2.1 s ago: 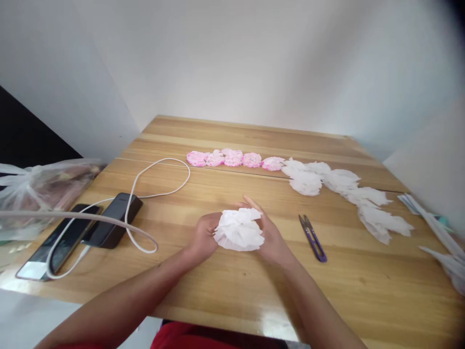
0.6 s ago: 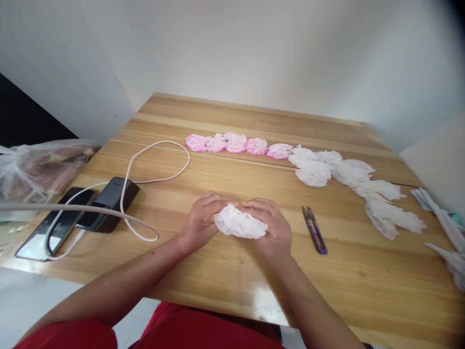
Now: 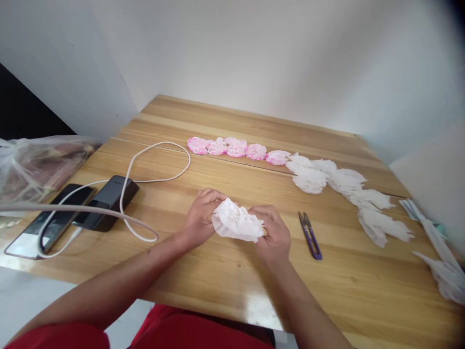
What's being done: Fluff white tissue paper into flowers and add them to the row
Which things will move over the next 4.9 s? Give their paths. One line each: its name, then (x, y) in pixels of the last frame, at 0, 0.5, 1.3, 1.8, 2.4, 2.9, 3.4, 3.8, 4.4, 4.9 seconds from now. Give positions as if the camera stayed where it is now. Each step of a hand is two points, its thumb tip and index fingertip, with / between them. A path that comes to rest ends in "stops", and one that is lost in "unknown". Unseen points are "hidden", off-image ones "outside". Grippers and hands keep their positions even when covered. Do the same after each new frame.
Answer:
white tissue paper flower: (237, 221) (236, 214) (232, 213) (231, 217) (237, 213) (236, 211) (239, 215) (236, 213) (243, 229) (243, 230)
left hand: (235, 214)/(236, 211) (232, 212)/(233, 208) (232, 212)/(233, 208) (231, 215)/(233, 214) (233, 214)/(234, 212) (231, 218)/(234, 205) (240, 226)/(238, 210) (237, 221)/(237, 218) (240, 234)/(244, 234) (240, 234)/(250, 232)
right hand: (249, 221)/(243, 214) (246, 220)/(242, 208) (242, 220)/(240, 211) (237, 222)/(235, 214) (242, 219)/(239, 211) (241, 219)/(237, 215) (246, 212)/(244, 212) (246, 213)/(242, 209) (231, 244)/(227, 217) (232, 242)/(228, 228)

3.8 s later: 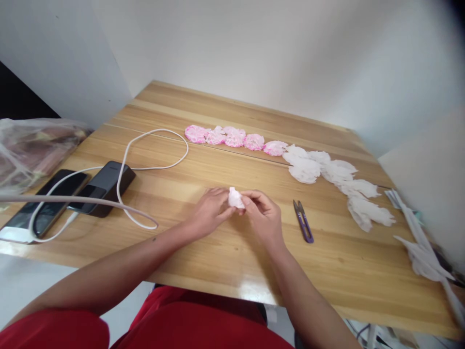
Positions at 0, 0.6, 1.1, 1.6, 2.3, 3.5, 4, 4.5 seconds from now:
white tissue paper flower: (235, 199) (242, 213) (243, 214) (247, 210) (254, 185) (259, 174) (258, 175) (254, 177)
left hand: (236, 207)/(236, 205) (240, 217)/(243, 218) (240, 218)/(249, 217) (242, 215)/(249, 216) (241, 195)/(241, 204) (254, 188)/(250, 197) (254, 187)/(249, 199) (252, 192)/(247, 198)
right hand: (245, 198)/(242, 195) (231, 227)/(228, 201) (233, 224)/(228, 211) (238, 213)/(233, 213) (241, 208)/(237, 200) (258, 188)/(248, 195) (260, 180)/(252, 175) (257, 183)/(248, 185)

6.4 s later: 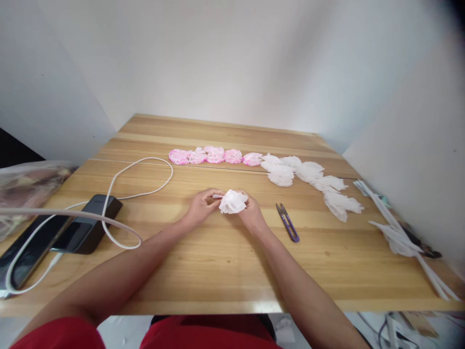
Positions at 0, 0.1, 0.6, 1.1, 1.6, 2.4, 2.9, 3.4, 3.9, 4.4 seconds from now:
white tissue paper flower: (233, 202) (234, 201) (230, 195) (230, 196) (231, 199) (226, 200) stops

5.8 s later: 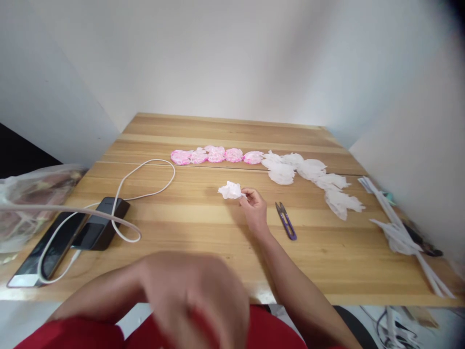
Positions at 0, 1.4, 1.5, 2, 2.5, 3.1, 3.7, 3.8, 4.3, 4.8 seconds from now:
white tissue paper flower: (230, 191) (222, 208) (222, 210) (223, 215) (222, 217) (223, 218) (227, 218) (232, 212) (234, 199) (225, 205)
right hand: (240, 197)/(241, 193) (236, 203)/(231, 192) (235, 204)/(230, 192) (233, 204)/(230, 194) (228, 210)/(222, 198) (228, 209)/(224, 206) (227, 208)/(225, 208) (231, 203)/(228, 202) (239, 196)/(238, 195) (229, 203)/(227, 195)

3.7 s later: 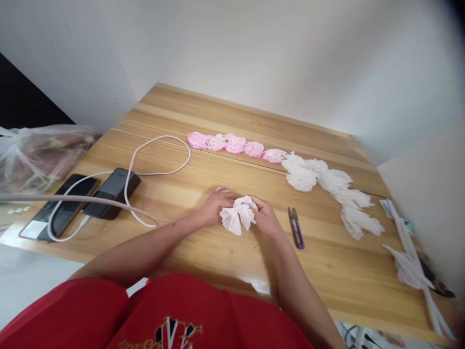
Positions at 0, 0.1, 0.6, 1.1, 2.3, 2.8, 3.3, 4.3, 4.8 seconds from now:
white tissue paper flower: (239, 214) (246, 209) (250, 196) (240, 201) (237, 196) stops
left hand: (241, 214)/(241, 213) (239, 208)/(243, 206) (237, 197)/(239, 191) (241, 207)/(241, 191) (236, 200)/(236, 185) (232, 194)/(232, 182) (233, 195)/(235, 183) (236, 202)/(238, 182) (235, 198)/(235, 181)
right hand: (242, 205)/(238, 204) (246, 201)/(243, 198) (256, 195)/(253, 192) (245, 200)/(244, 191) (241, 203)/(241, 187) (249, 196)/(246, 188) (237, 204)/(240, 188) (240, 201)/(241, 188) (244, 200)/(241, 189)

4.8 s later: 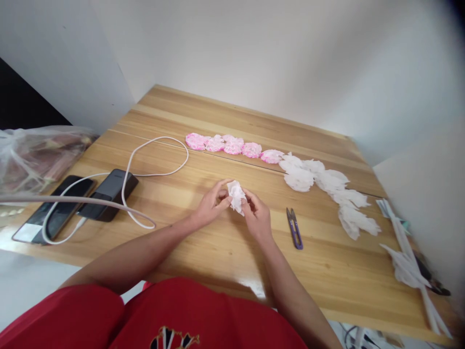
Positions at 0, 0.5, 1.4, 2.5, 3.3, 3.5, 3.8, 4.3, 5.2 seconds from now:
white tissue paper flower: (236, 196) (234, 196) (255, 172) (259, 175) (330, 200) (309, 199) (309, 199) (313, 202) (325, 197)
left hand: (233, 198)/(233, 181) (230, 200)/(232, 181) (243, 161)/(240, 167) (254, 168)/(248, 166) (243, 206)/(249, 202) (244, 208)/(249, 205) stops
right hand: (242, 200)/(239, 189) (242, 200)/(240, 189) (271, 176)/(267, 162) (267, 174)/(269, 159) (338, 203)/(342, 189) (340, 197)/(347, 187) (337, 198)/(340, 189) (325, 208)/(325, 194) (306, 243)/(302, 231)

